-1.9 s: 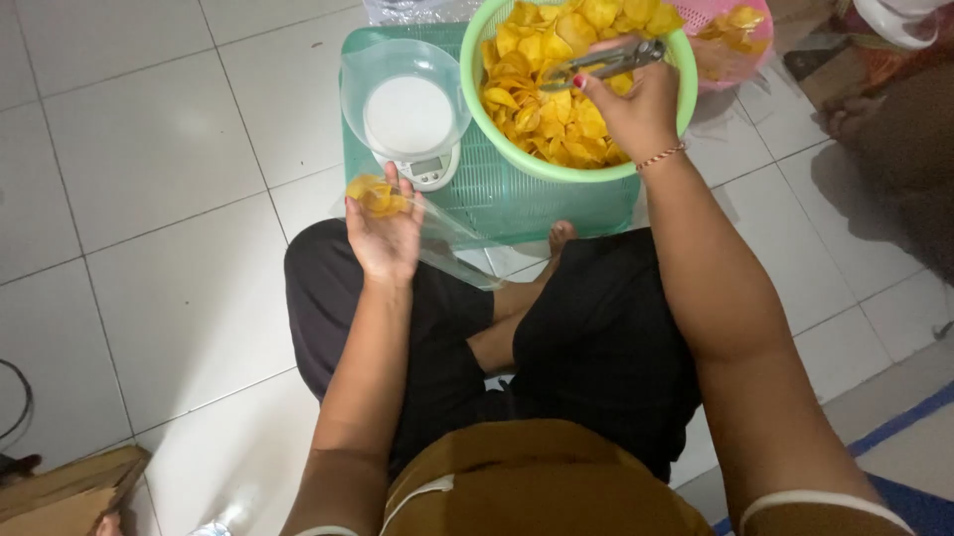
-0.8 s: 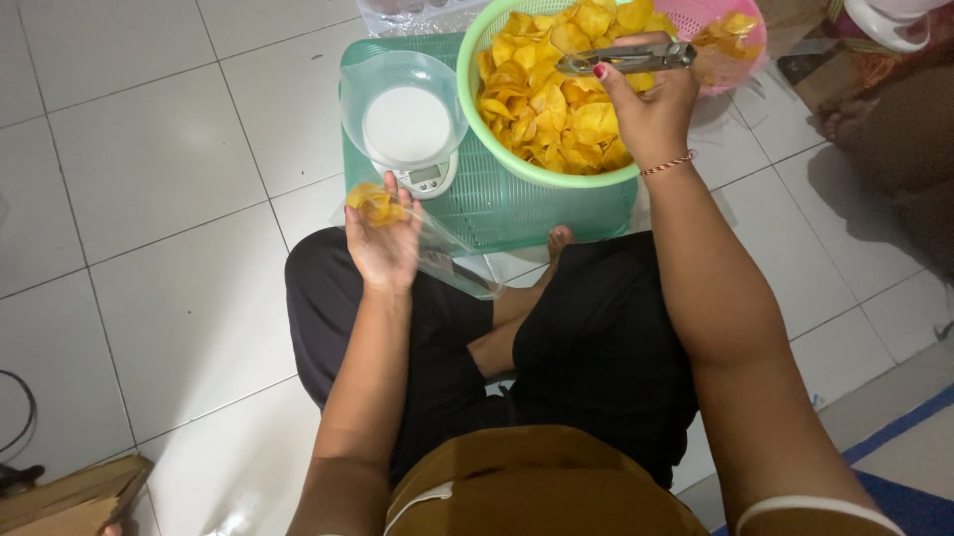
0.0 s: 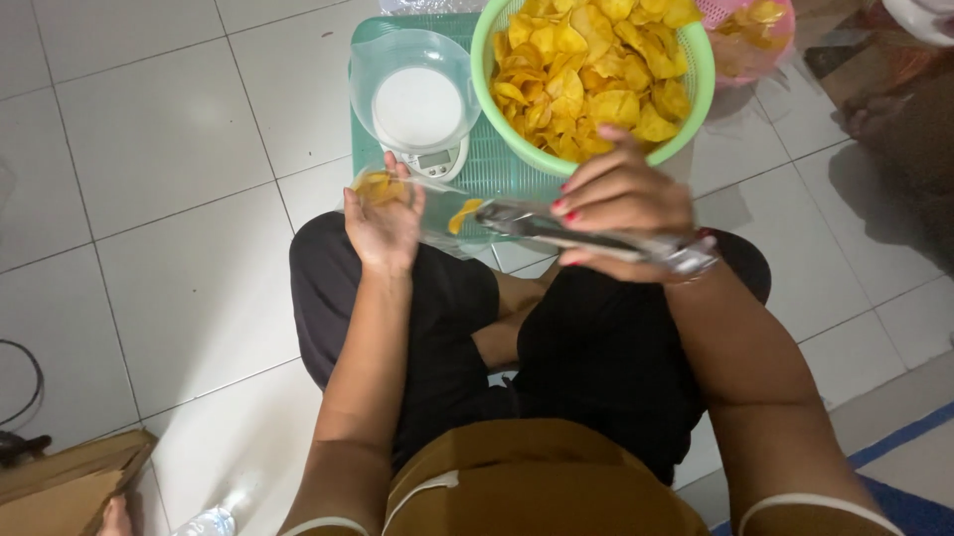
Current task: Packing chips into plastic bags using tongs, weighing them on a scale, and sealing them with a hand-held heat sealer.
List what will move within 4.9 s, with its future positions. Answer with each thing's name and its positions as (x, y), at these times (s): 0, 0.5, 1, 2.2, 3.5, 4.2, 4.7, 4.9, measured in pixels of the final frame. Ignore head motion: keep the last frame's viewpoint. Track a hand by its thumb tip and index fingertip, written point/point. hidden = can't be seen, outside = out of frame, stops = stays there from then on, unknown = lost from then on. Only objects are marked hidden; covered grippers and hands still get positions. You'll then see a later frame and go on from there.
metal tongs: (589, 235) (490, 267) (471, 260) (553, 208) (649, 45) (703, 32) (715, 27) (714, 30)
small curled yellow chip: (464, 214) (396, 213) (395, 206) (388, 202) (395, 208) stops
left hand: (340, 188)/(366, 183) (345, 190)/(370, 179) (352, 186)/(384, 172) (351, 185)/(370, 166) (360, 189)/(378, 172) stops
right hand: (552, 251)/(568, 228) (472, 281)/(481, 263) (468, 280)/(455, 263) (516, 231)/(538, 197) (633, 70)/(640, 38) (675, 43)/(690, 26) (715, 33)/(732, 32) (715, 35)/(728, 23)

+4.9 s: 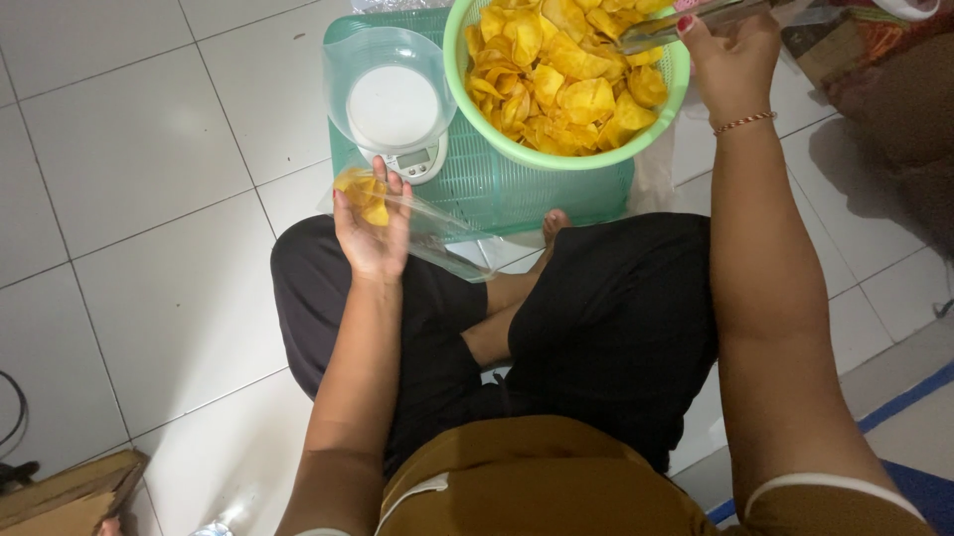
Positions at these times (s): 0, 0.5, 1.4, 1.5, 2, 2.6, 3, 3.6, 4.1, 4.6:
metal tongs: (689, 21) (685, 32) (693, 16) (695, 15) (683, 20) (664, 28) (680, 19) (654, 30) (627, 40) (579, 84)
right hand: (690, 27)/(702, 14) (670, 45)/(680, 21) (669, 20)/(682, 8) (669, 15)/(687, 57) (651, 29)/(670, 1) (635, 35)/(647, 24) (649, 22)/(664, 18) (653, 36)/(660, 18) (603, 66)/(617, 11) (565, 105)/(570, 56)

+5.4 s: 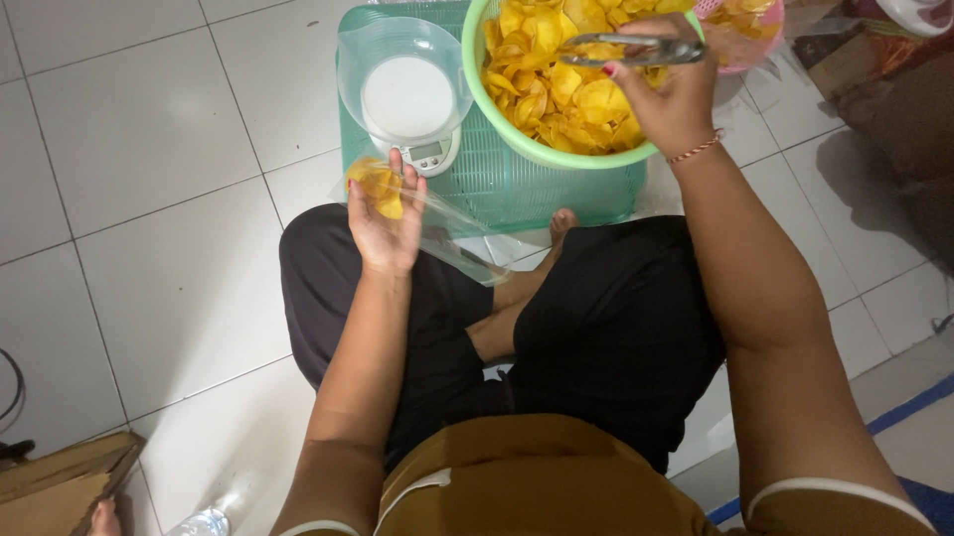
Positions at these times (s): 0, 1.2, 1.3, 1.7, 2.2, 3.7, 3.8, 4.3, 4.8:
metal tongs: (635, 49) (655, 37) (650, 41) (668, 31) (675, 90) (557, 146) (556, 144) (543, 144) (665, 119)
clear plastic bag with chips: (422, 220) (423, 219) (424, 219) (421, 219) (392, 181) (430, 153) (434, 148) (450, 146) (411, 126)
small curled yellow chip: (389, 205) (391, 205) (391, 205) (388, 205) (356, 189) hidden hidden hidden hidden
large oval yellow chip: hidden (547, 84) (547, 84) (554, 65) (525, 148) (409, 154) (409, 147) (398, 138) (381, 139)
left hand: (353, 181)/(370, 164) (356, 180)/(372, 161) (355, 179)/(372, 160) (353, 179)/(369, 161) (313, 184)/(326, 162) (341, 119)/(352, 74) (345, 116)/(359, 71) (414, 125)/(417, 96) (346, 91)/(358, 78)
right hand: (606, 66)/(625, 33) (642, 53)/(644, 40) (632, 58)/(637, 26) (663, 36)/(672, 20) (667, 97)/(662, 78) (549, 154)/(557, 132) (556, 151)/(558, 132) (523, 146)/(529, 131) (658, 144)/(666, 96)

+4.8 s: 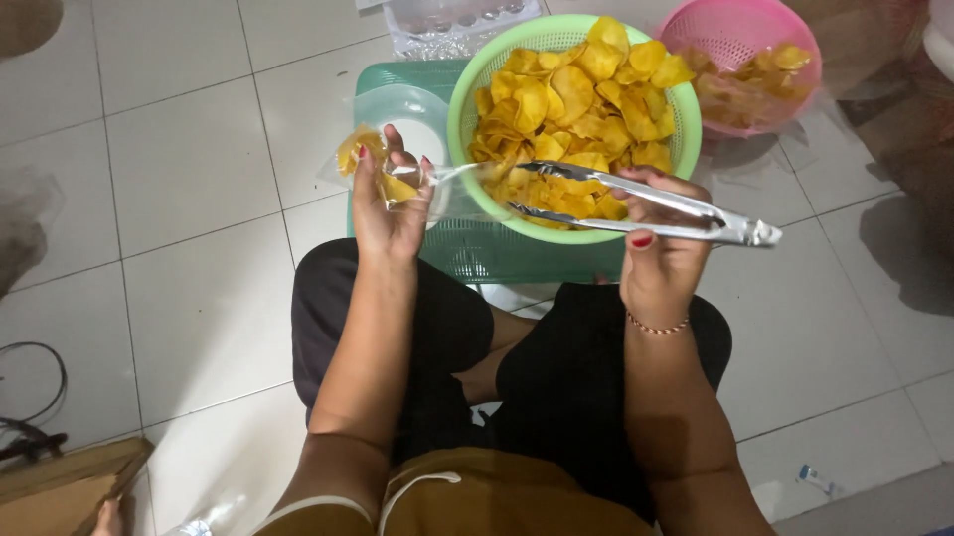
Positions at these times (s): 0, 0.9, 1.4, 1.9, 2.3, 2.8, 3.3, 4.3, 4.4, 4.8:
metal tongs: (644, 204) (620, 218) (652, 86) (620, 58) (608, 49) (594, 46) (630, 51) (455, 271) (452, 271) (457, 255)
clear plastic bag with chips: (420, 182) (416, 199) (418, 196) (398, 208) (393, 207) (397, 210) (396, 206) (403, 204) (407, 203) (424, 200)
large oval yellow chip: (396, 188) (391, 176) (388, 176) (372, 179) (368, 182) (372, 183) (372, 179) (386, 180) (394, 184) (406, 183)
round yellow chip: hidden hidden hidden hidden hidden hidden (536, 93) (397, 186) (395, 184) (394, 176)
left hand: (361, 152)/(373, 138) (345, 144)/(373, 129) (350, 159)/(370, 130) (341, 165)/(357, 137) (336, 170)/(348, 140) (340, 172)/(356, 140) (337, 166)/(358, 133) (342, 169)/(364, 139) (351, 170)/(375, 136) (370, 177)/(391, 140)
right hand: (634, 230)/(649, 180) (638, 255)/(641, 209) (721, 131)/(673, 90) (618, 76)/(612, 57) (603, 65)/(599, 39) (584, 53)/(581, 40) (619, 61)/(622, 43) (445, 284)/(440, 271) (441, 277)/(435, 269) (447, 267)/(440, 256)

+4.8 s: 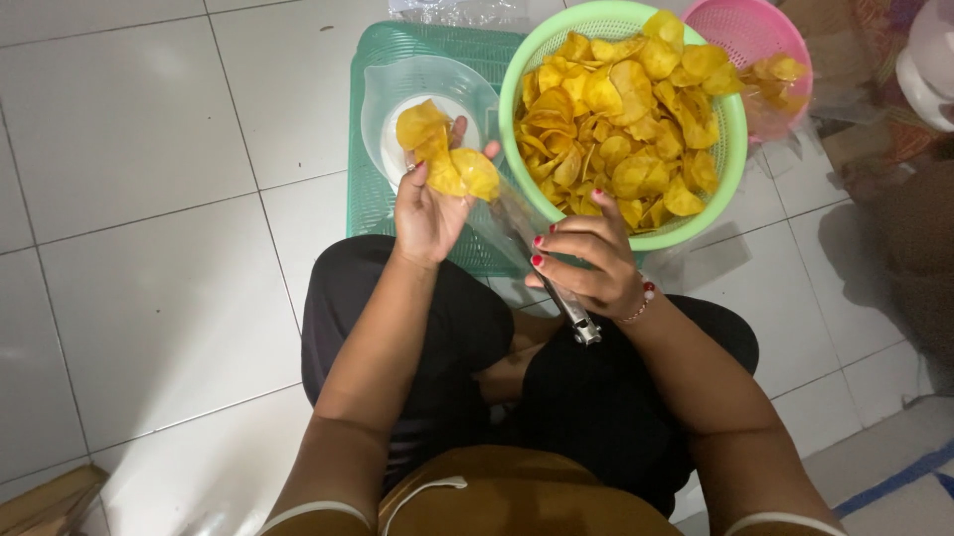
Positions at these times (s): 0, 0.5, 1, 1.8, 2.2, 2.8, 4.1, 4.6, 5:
metal tongs: (543, 268) (549, 265) (535, 254) (541, 264) (628, 283) (644, 257) (815, 152) (791, 145) (785, 145)
clear plastic bag with chips: (474, 194) (444, 186) (467, 193) (473, 191) (453, 187) (454, 191) (454, 202) stops
large oval yellow chip: (444, 170) (409, 160) (439, 167) hidden hidden hidden hidden hidden hidden
round yellow chip: (475, 174) (440, 171) (464, 180) (462, 178) (428, 168) (432, 173) (434, 181) stops
left hand: (419, 164)/(440, 122) (383, 156)/(399, 113) (416, 160)/(437, 119) (427, 163)/(434, 126) (386, 156)/(405, 120) (391, 156)/(417, 116) (393, 165)/(417, 126) (397, 165)/(418, 126) (401, 167)/(420, 121)
right hand: (522, 278)/(531, 270) (525, 276)/(539, 263) (519, 273)/(530, 257) (521, 272)/(534, 255) (587, 304)/(628, 273) (615, 274)/(642, 241) (806, 138)/(827, 143) (778, 141)/(804, 133) (772, 144)/(792, 127)

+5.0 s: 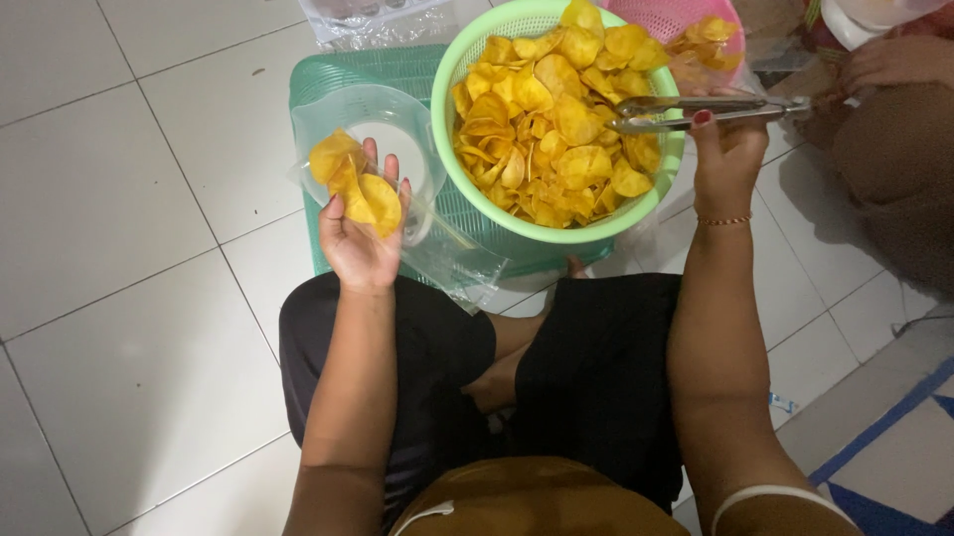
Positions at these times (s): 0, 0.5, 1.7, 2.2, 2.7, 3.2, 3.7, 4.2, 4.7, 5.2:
metal tongs: (710, 113) (711, 113) (701, 117) (715, 70) (704, 74) (727, 103) (739, 100) (723, 123) (719, 107) (736, 107)
right hand: (697, 114)/(713, 94) (694, 110)/(717, 97) (676, 115)/(697, 100) (732, 66)/(735, 65) (692, 78)/(715, 69) (705, 111)/(742, 90) (722, 105)/(751, 84) (696, 133)/(720, 104) (719, 104)/(729, 91) (722, 108)/(735, 90)

